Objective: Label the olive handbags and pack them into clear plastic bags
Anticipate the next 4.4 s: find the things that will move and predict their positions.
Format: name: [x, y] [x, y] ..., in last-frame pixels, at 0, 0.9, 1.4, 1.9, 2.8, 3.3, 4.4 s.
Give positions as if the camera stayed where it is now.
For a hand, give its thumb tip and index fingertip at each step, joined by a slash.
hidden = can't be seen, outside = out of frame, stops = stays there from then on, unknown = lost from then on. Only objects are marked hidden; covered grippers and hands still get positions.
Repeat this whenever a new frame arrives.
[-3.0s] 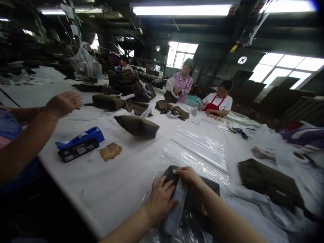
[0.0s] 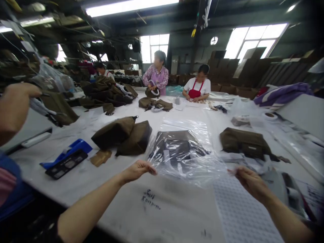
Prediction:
olive handbag: [176, 151] [179, 169] [185, 169] [182, 163] [181, 160] [183, 166] [186, 181]
clear plastic bag: [182, 157] [182, 186] [185, 185] [184, 175] [186, 187] [186, 184] [181, 190]
left hand: [152, 167]/[156, 174] [163, 172]/[162, 174] [178, 188]/[178, 176] [180, 184]/[181, 173] [179, 188]/[179, 175] [185, 189]/[181, 173] [169, 219]/[173, 205]
right hand: [238, 170]/[237, 171] [172, 220]/[172, 228] [177, 241]/[172, 230] [320, 207]/outside [174, 178]/[178, 177] [217, 176]/[204, 172] [201, 209]/[206, 222]

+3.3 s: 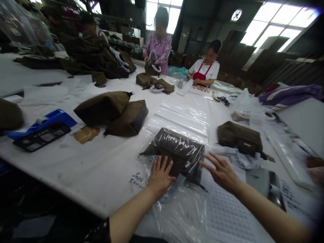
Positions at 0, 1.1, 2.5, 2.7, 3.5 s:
olive handbag: [176, 154] [178, 170] [171, 162] [172, 162] [174, 168]
clear plastic bag: [176, 172] [172, 179] [169, 170] [168, 169] [171, 177]
left hand: [175, 177]/[173, 161] [156, 207]/[161, 194] [162, 187]/[164, 172] stops
right hand: [211, 169]/[198, 163] [189, 199]/[190, 209] [293, 214]/[294, 211] unknown

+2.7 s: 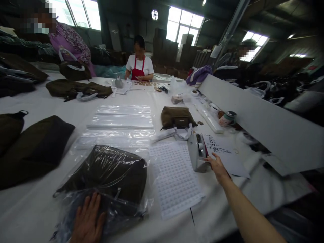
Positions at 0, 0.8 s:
olive handbag: [110, 177] [109, 184]
clear plastic bag: [107, 188] [107, 197]
left hand: [102, 214]/[98, 196] [99, 217]/[90, 201]

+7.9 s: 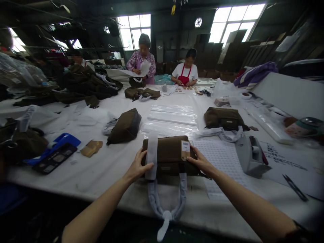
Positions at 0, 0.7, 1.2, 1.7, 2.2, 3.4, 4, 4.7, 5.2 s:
olive handbag: [169, 157] [167, 160] [167, 157] [169, 159] [172, 187] [169, 172] [168, 174] [167, 172] [170, 166]
left hand: [152, 164]/[149, 152] [148, 166]/[142, 156] [166, 156]/[167, 145] [163, 143]/[160, 135] [167, 167]/[165, 154] [164, 164]/[161, 151] [113, 168]/[113, 174] [118, 165]/[120, 169] [126, 136]/[124, 140]
right hand: [188, 158]/[189, 147] [188, 162]/[191, 150] [168, 157]/[168, 146] [168, 143]/[171, 138] [174, 166]/[177, 158] [174, 159]/[174, 149] [174, 159]/[174, 149] [172, 157]/[173, 148] [191, 131]/[194, 124]

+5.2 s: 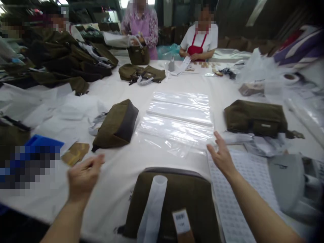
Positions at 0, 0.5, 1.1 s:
clear plastic bag: [173, 140] [174, 140] [171, 133]
left hand: [106, 156]/[105, 159] [164, 128]/[163, 128] [168, 115]/[169, 112]
right hand: [209, 144]/[214, 132] [189, 138]/[188, 134] [187, 124]/[187, 125]

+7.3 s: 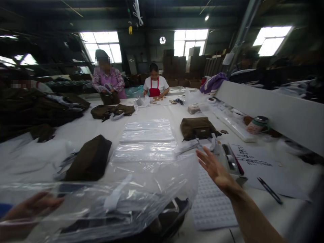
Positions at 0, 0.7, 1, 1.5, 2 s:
olive handbag: hidden [131, 221] [127, 170] [142, 188] [161, 179]
clear plastic bag: hidden [119, 208] [119, 172] [143, 207] [167, 205]
right hand: [212, 175]/[204, 148] [174, 136]/[177, 140] [185, 138]/[189, 139] [189, 217]/[189, 217] [221, 207]/[216, 201]

